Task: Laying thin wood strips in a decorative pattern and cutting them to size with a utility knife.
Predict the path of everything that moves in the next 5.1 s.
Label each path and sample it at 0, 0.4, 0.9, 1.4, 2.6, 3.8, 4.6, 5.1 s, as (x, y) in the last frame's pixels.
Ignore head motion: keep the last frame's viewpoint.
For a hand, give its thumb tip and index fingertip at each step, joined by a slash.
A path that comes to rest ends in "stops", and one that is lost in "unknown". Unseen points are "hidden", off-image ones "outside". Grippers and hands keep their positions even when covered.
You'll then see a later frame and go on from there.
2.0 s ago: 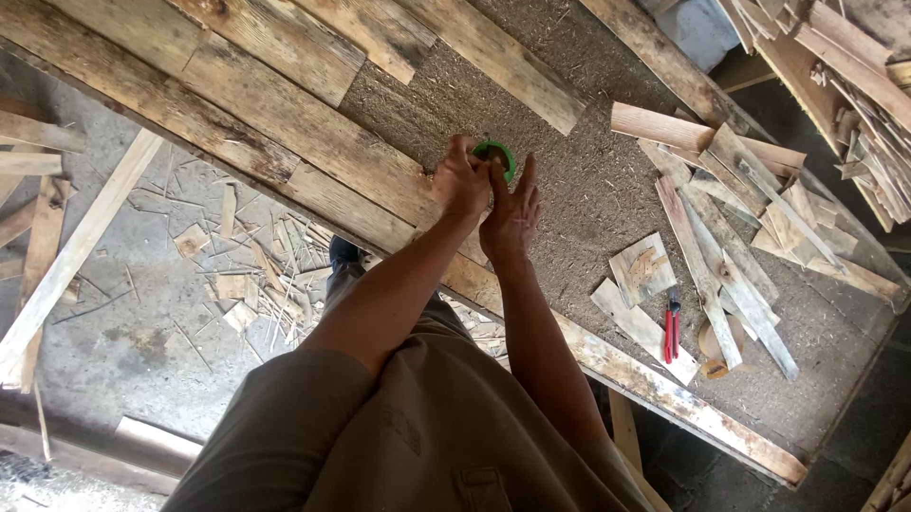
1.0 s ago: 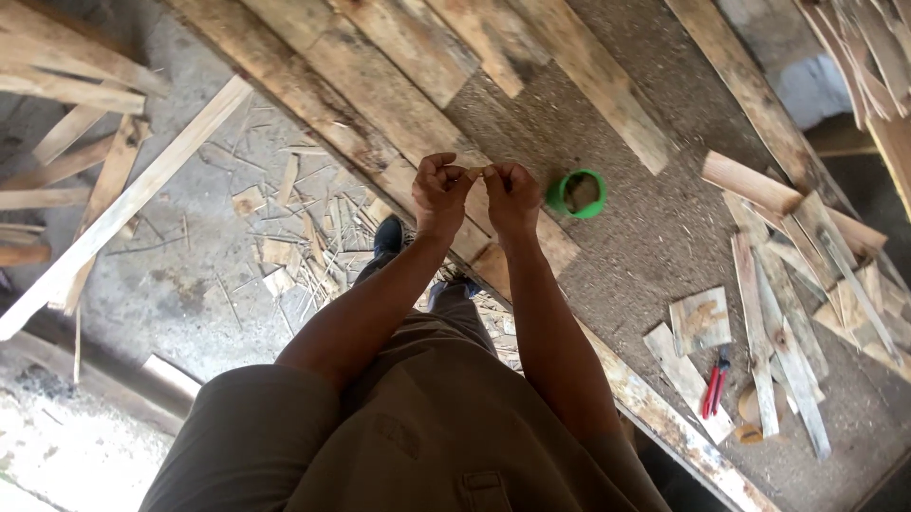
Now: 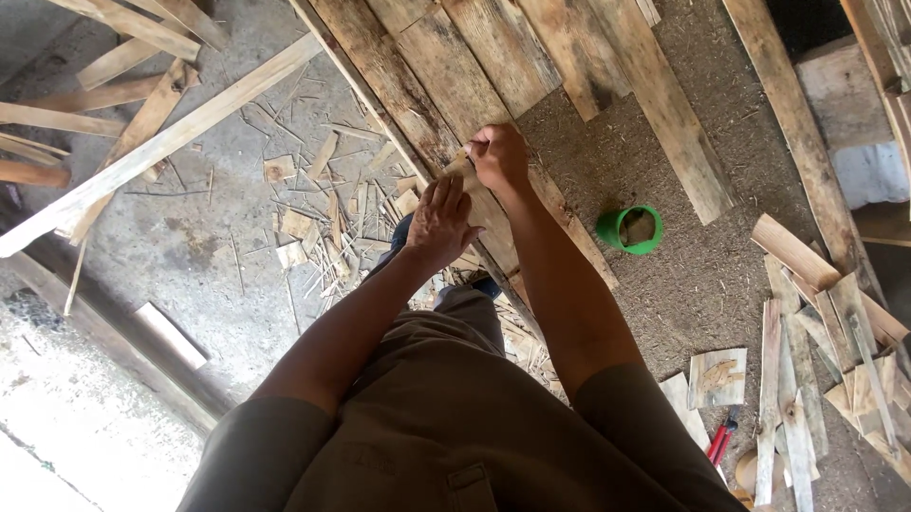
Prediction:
green plastic cup: (632, 229) (632, 229) (632, 229) (632, 229) (632, 229) (632, 229) (635, 241) (750, 302)
small wood sliver: (461, 155) (461, 155) (459, 154) (475, 141) hidden hidden hidden hidden
left hand: (487, 231)/(461, 189) (479, 221)/(465, 165) (480, 220)/(464, 161) (481, 219)/(464, 165) (479, 237)/(461, 191) (447, 264)/(458, 211) (398, 287)/(377, 293) (379, 290)/(359, 304)
right hand: (468, 143)/(473, 146) (468, 145)/(477, 148) (464, 146)/(476, 148) (475, 136)/(490, 136) (470, 135)/(497, 132) (498, 201)/(517, 176) (614, 250)/(694, 241) (729, 298)/(809, 320)

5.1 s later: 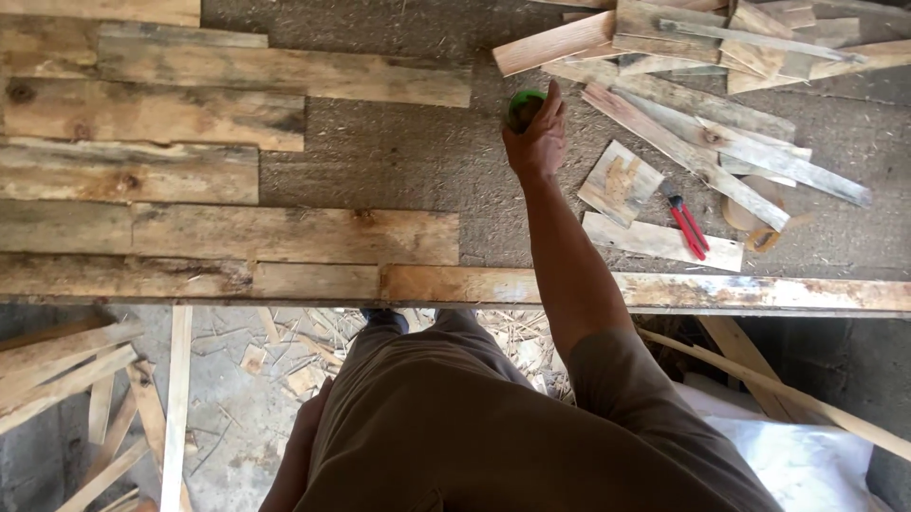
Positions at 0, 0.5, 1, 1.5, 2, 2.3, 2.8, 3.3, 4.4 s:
green plastic cup: (527, 111) (550, 115) (560, 120) stops
wide weathered wood strip: (705, 38) (705, 38) (705, 38) (705, 38) (705, 38) (705, 38) (704, 54) (738, 59) (864, 161)
left hand: (328, 377)/(336, 398) (342, 367)/(345, 395) (351, 368)/(357, 394) (352, 380)/(356, 405) (354, 383)/(361, 408) (354, 385)/(362, 409) (357, 389)/(365, 418) (359, 383)/(363, 412) (374, 333)/(358, 347)
right hand: (504, 127)/(558, 78) (522, 126)/(583, 85) (677, 118)/(668, 110) (681, 104)/(678, 89) (675, 102)/(678, 91) (694, 110)/(696, 99) (633, 61)/(614, 35) (651, 70)/(652, 74) outside

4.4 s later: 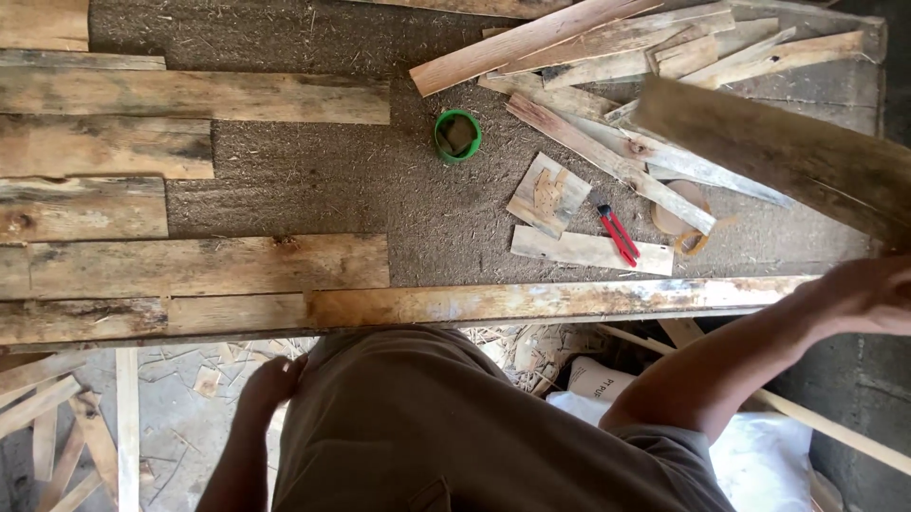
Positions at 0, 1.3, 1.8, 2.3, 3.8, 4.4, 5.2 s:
wide weathered wood strip: (783, 156) (229, 227) (239, 237) (234, 216) (316, 197) (316, 197) (311, 191)
left hand: (303, 356)/(291, 370) (353, 242)/(351, 253) (343, 243)/(341, 247) (341, 220)/(339, 231) (226, 251)/(204, 225) (231, 248)/(202, 221) (227, 250)/(211, 217)
right hand: outside/(907, 266) (409, 229)/(413, 235) (400, 244)/(401, 248) (396, 218)/(405, 219) (452, 203)/(457, 200) (450, 203)/(457, 200) (442, 195)/(452, 192)

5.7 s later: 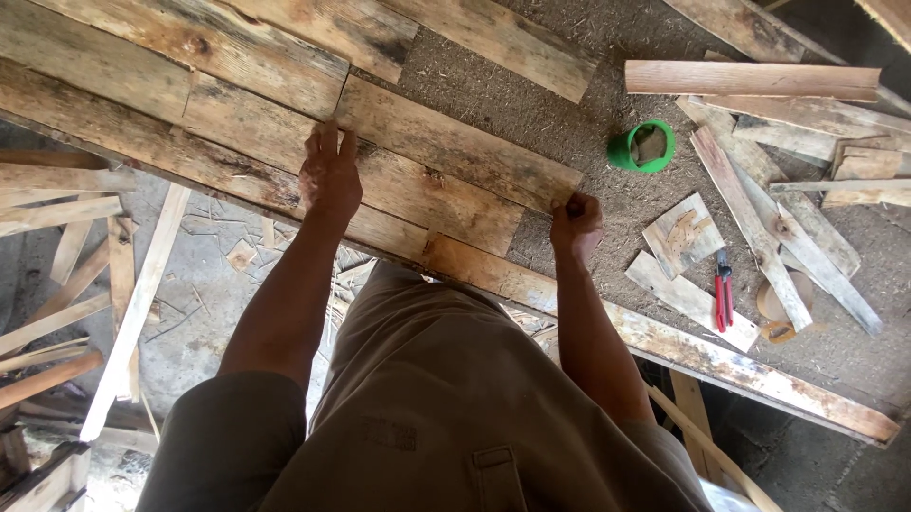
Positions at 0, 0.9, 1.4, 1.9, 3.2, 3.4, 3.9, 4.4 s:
red utility knife: (723, 294) (723, 294) (723, 294) (723, 294) (775, 317) (767, 323) (720, 201) (513, 80)
left hand: (349, 165)/(349, 126) (350, 161)/(347, 124) (352, 165)/(345, 120) (365, 164)/(351, 120) (351, 73)/(327, 30) (346, 52)/(324, 4) (339, 39)/outside (267, 61)/(256, 21)
right hand: (557, 203)/(571, 200) (553, 203)/(570, 199) (570, 201)/(576, 197) (699, 262)/(713, 257) (749, 326)/(753, 338) (753, 329)/(759, 333) (705, 209)/(723, 205) (520, 114)/(527, 76)

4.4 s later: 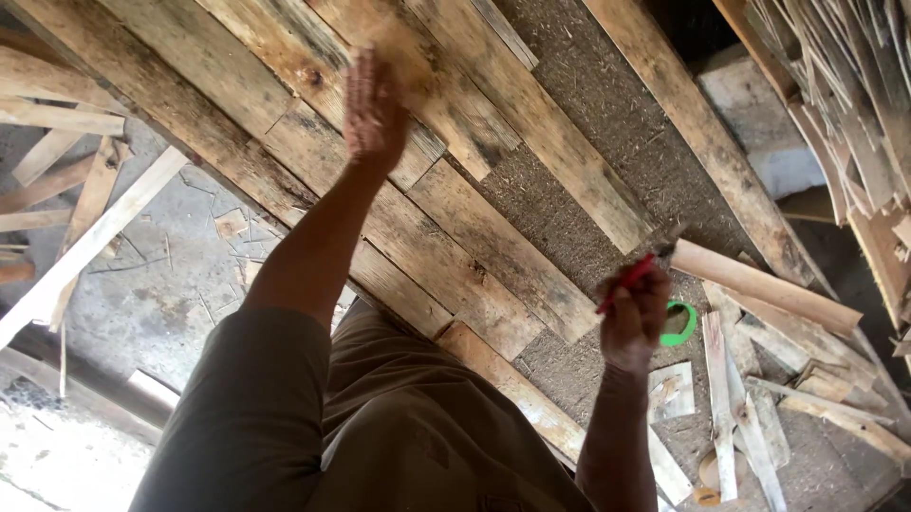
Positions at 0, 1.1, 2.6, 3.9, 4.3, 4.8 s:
red utility knife: (635, 274) (434, 118) (406, 96) (436, 126) (443, 133) (477, 164)
left hand: (383, 97)/(392, 58) (386, 70)/(349, 28) (386, 75)/(357, 29) (391, 77)/(349, 29) stops
right hand: (620, 292)/(642, 266) (469, 154)/(443, 106) (442, 136)/(413, 90) (474, 172)/(447, 120) (480, 182)/(455, 128) (516, 207)/(487, 161)

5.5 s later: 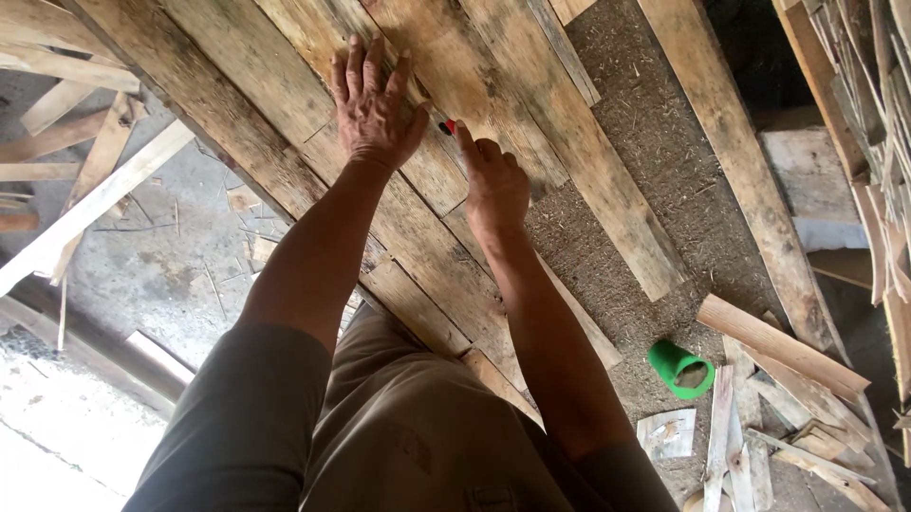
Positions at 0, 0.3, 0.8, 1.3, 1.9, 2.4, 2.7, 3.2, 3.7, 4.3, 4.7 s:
red utility knife: (454, 131) (449, 126) (447, 126) (465, 149) (548, 252) (498, 162) (482, 165) (578, 304) (617, 454) (614, 439) (601, 461)
left hand: (427, 100)/(404, 43) (427, 101)/(405, 41) (427, 99)/(404, 43) (426, 102)/(405, 45) (428, 96)/(409, 40) (425, 90)/(403, 39) (422, 89)/(403, 36) (423, 89)/(404, 27) (456, 118)/(434, 66) (453, 233)/(465, 216) (449, 234)/(461, 210)
right hand: (488, 171)/(465, 125) (484, 167)/(459, 119) (475, 166)/(458, 120) (493, 195)/(476, 144) (562, 275)/(560, 238) (501, 172)/(509, 165) (487, 180)/(506, 161) (571, 306)/(581, 298) (600, 447)/(601, 457) (595, 431)/(611, 450) (583, 389)/(590, 381)

